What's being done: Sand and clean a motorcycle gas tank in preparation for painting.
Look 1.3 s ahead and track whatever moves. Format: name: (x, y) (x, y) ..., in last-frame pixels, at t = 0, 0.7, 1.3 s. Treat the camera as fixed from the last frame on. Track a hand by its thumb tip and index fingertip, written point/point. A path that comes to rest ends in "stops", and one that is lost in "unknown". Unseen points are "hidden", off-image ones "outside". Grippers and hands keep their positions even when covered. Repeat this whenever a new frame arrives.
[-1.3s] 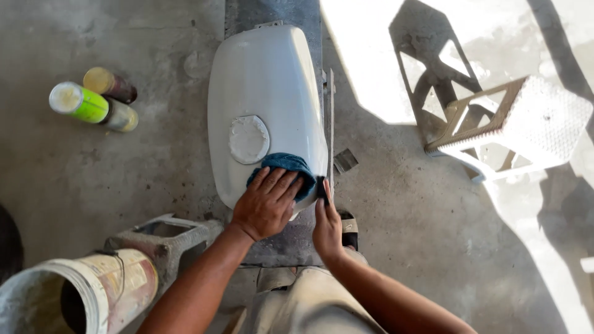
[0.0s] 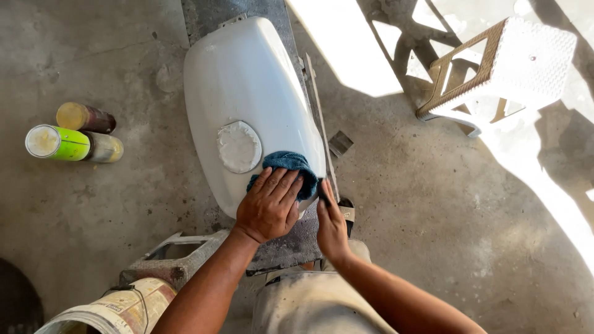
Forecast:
small dark piece of sandpaper: (322, 191) (320, 143) (308, 150)
right hand: (321, 201)/(324, 180) (323, 153)/(318, 146) (311, 168)/(308, 143)

